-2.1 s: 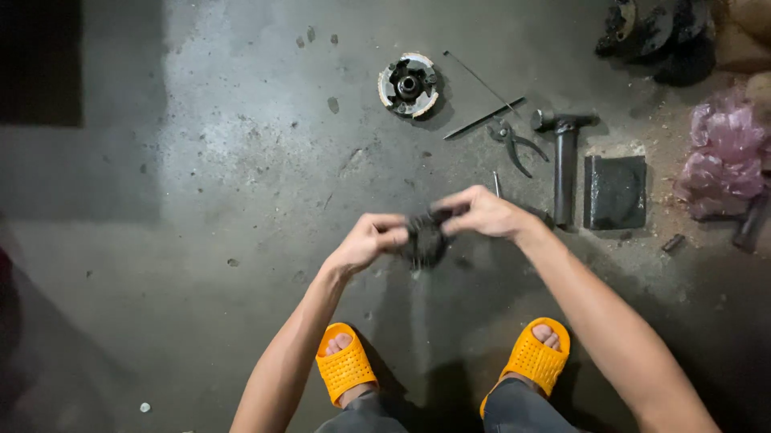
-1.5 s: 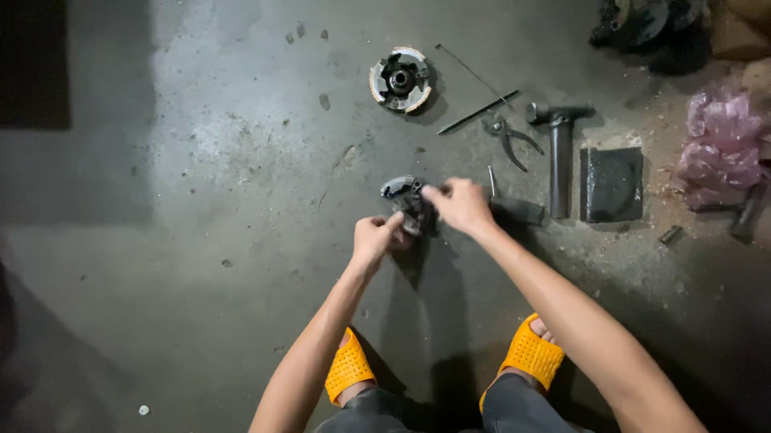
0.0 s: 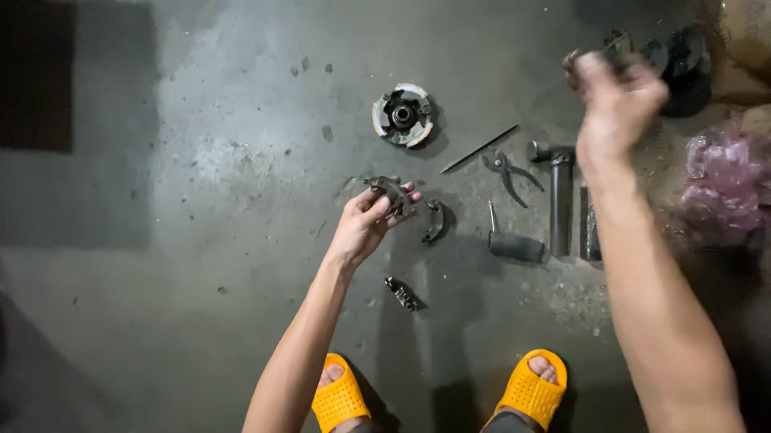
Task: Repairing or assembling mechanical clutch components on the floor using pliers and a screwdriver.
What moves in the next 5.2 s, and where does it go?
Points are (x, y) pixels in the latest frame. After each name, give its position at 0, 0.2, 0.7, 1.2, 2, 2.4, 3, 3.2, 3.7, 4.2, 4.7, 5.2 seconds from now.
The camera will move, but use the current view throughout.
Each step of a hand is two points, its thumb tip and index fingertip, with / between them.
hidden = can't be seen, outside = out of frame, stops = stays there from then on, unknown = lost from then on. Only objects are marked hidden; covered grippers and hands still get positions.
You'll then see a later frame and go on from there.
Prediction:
curved dark clutch shoe: (388, 191) (395, 199) (391, 209) (406, 231) (355, 192) (343, 200) stops
curved dark clutch shoe: (435, 220) (435, 220) (435, 220) (435, 220) (435, 220) (435, 227) (387, 205) (389, 213) (398, 210) (393, 211) (381, 224) (386, 218)
thin metal hook pick: hidden (492, 166) (465, 211) (471, 213) (478, 216) (464, 221) (461, 221) (452, 227) (451, 229) (454, 205) (465, 206) (449, 223)
left hand: (386, 196)/(399, 182) (394, 202)/(407, 185) (389, 209)/(402, 193) (405, 240)/(409, 218) (364, 203)/(351, 187) (394, 223)/(387, 208) (382, 195)/(390, 193) (383, 203)/(393, 200) (404, 214)/(396, 193) (394, 216)/(391, 198) (379, 226)/(389, 202) (385, 223)/(390, 203)
right hand: (578, 61)/(580, 60) (461, 178)/(457, 166) (423, 218)/(422, 209) (408, 257)/(428, 238) (451, 207)/(453, 203) (430, 214)/(451, 217) (428, 200)/(428, 209) (420, 212)/(423, 214) (425, 219)/(424, 216) (426, 204)/(429, 211) (436, 204)/(443, 193) (411, 226)/(407, 218)

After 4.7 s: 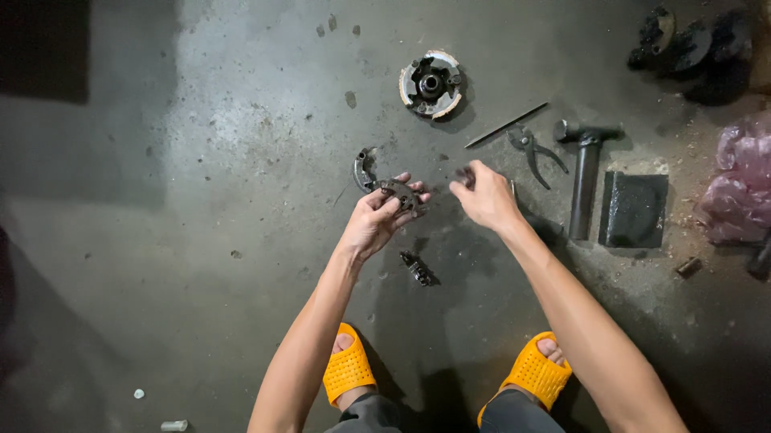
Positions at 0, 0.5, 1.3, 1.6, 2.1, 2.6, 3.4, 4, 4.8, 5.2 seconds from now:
curved dark clutch shoe: (400, 194) (403, 189) (397, 177) (398, 153) (391, 148) stops
curved dark clutch shoe: (418, 268) (418, 268) (418, 268) (418, 268) (415, 212) (450, 174) (416, 196) (431, 190) (420, 182) (418, 186)
thin metal hook pick: (482, 184) (468, 198) (503, 173) (465, 210) (465, 211) (468, 204) (475, 191) (474, 202) (473, 203) (460, 203)
left hand: (396, 197)/(406, 174) (401, 196)/(407, 176) (399, 193)/(390, 174) (385, 165)/(392, 149) (384, 181)/(385, 171) (409, 174)/(421, 181) (411, 198)/(411, 184) (416, 204)/(414, 179) (415, 185)/(421, 175) (411, 184)/(416, 182)
right hand: (454, 179)/(461, 169) (430, 198)/(426, 190) (467, 171)/(477, 167) (430, 208)/(445, 210) (424, 203)/(426, 195) (450, 181)/(451, 163) (443, 182)/(444, 176) (438, 189)/(439, 189) (446, 189)/(442, 187) (440, 185)/(437, 189)

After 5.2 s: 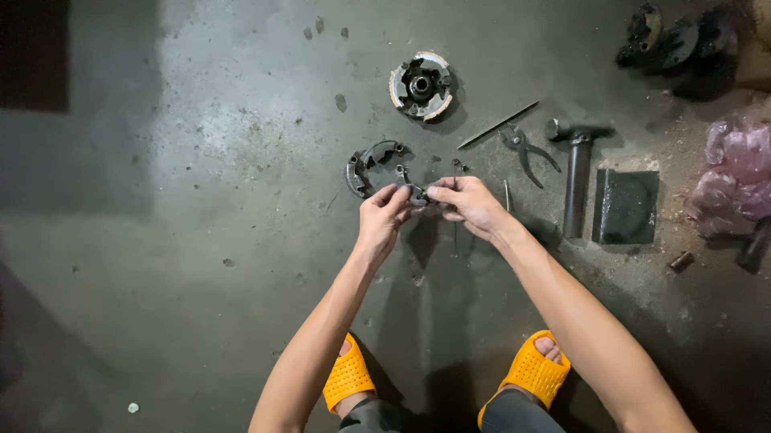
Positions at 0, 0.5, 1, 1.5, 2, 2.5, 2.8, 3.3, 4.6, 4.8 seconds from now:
curved dark clutch shoe: (354, 173) (354, 173) (354, 173) (354, 173) (354, 175) (353, 177) (330, 168) hidden hidden hidden
curved dark clutch shoe: (412, 190) (392, 185) (403, 192) (413, 208) (374, 160) (364, 166) (353, 161) hidden hidden hidden
thin metal hook pick: (455, 207) (487, 194) (478, 202) (479, 220) (497, 218) (470, 234) stops
left hand: (405, 188)/(410, 186) (394, 191)/(395, 170) (399, 198)/(404, 169) (409, 217)/(411, 190) (377, 172)/(370, 151) (367, 191)/(343, 183) (338, 183)/(323, 165) (353, 172)/(334, 140) (414, 143)/(418, 73) (422, 130)/(434, 64)
right hand: (434, 189)/(432, 192) (459, 187)/(474, 176) (429, 202)/(429, 193) (414, 234)/(433, 223) (475, 216)/(481, 214) (398, 159)/(395, 144) (398, 134)/(395, 115) (368, 163)/(371, 158) (643, 4)/outside (492, 145)/(490, 133)

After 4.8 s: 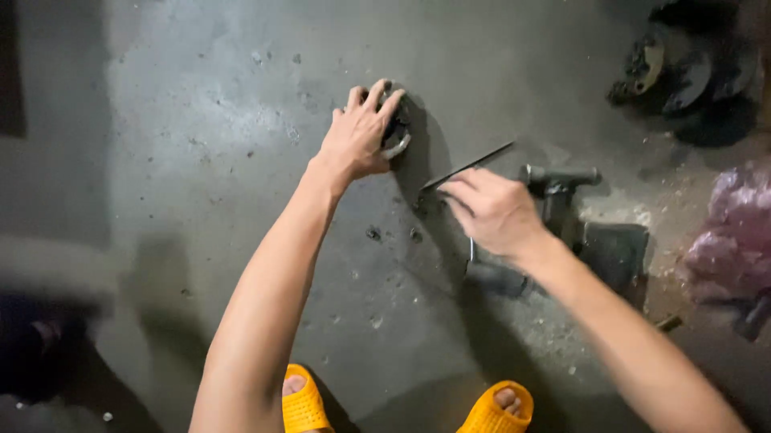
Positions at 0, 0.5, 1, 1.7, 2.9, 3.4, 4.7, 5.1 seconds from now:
round clutch assembly with pale shoes: (385, 124) (295, 241) (386, 238) (364, 250) (361, 249) (361, 252) (353, 254) (365, 251)
left hand: (385, 165)/(399, 92) (302, 274)/(301, 213) (381, 276)/(393, 210) (373, 282)/(341, 224) (365, 281)/(347, 222) (367, 284)/(346, 223) (366, 280)/(331, 226) (370, 282)/(346, 221)
right hand: (449, 200)/(446, 188) (416, 263)/(423, 257) (446, 254)/(456, 246) (387, 224)/(409, 220) (380, 242)/(380, 234) (409, 233)/(419, 211) (358, 240)/(376, 224) (395, 229)/(418, 230)

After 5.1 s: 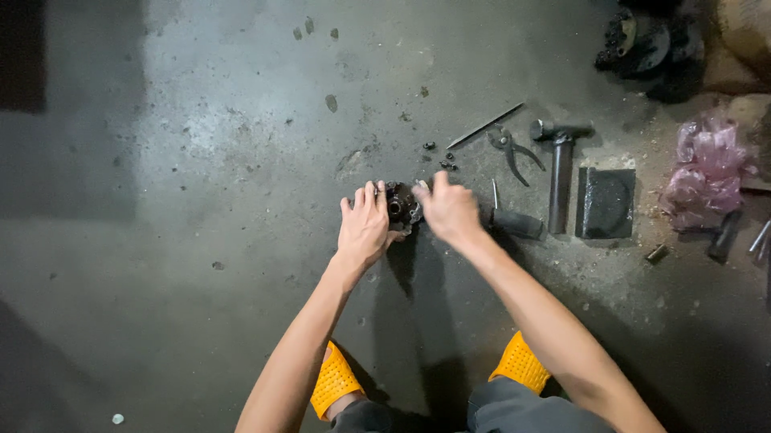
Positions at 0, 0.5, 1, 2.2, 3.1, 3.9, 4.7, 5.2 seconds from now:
right hand: (420, 191)/(439, 192) (428, 183)/(432, 176) (411, 197)/(412, 190) (403, 198)/(421, 179) (446, 166)/(447, 158) (402, 197)/(404, 187) (430, 194)/(432, 178) (416, 195)/(404, 181)

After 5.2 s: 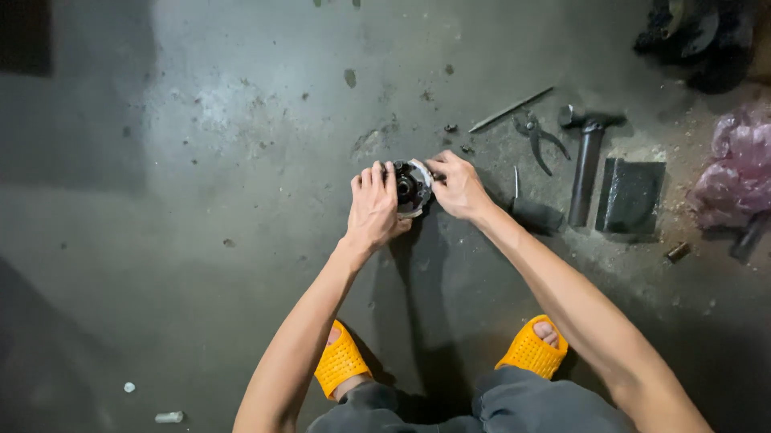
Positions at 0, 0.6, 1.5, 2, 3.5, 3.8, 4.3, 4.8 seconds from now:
round clutch assembly with pale shoes: (405, 188) (403, 167) stops
dark metal pliers: (537, 138) (537, 138) (575, 112) (439, 225) (442, 196) (450, 175) (449, 188) (441, 200)
left hand: (404, 223)/(388, 164) (425, 180)/(418, 153) (387, 187)/(390, 177) (408, 211)/(410, 199) (405, 195)/(401, 194) (380, 190)/(376, 185) (390, 185)/(386, 181) (411, 187)/(408, 183)
right hand: (433, 180)/(421, 164) (455, 166)/(454, 163) (556, 122)/(562, 113) (433, 231)/(443, 241) (439, 201)/(441, 217) (440, 178)/(440, 179) (445, 193)/(441, 197) (437, 206)/(433, 215)

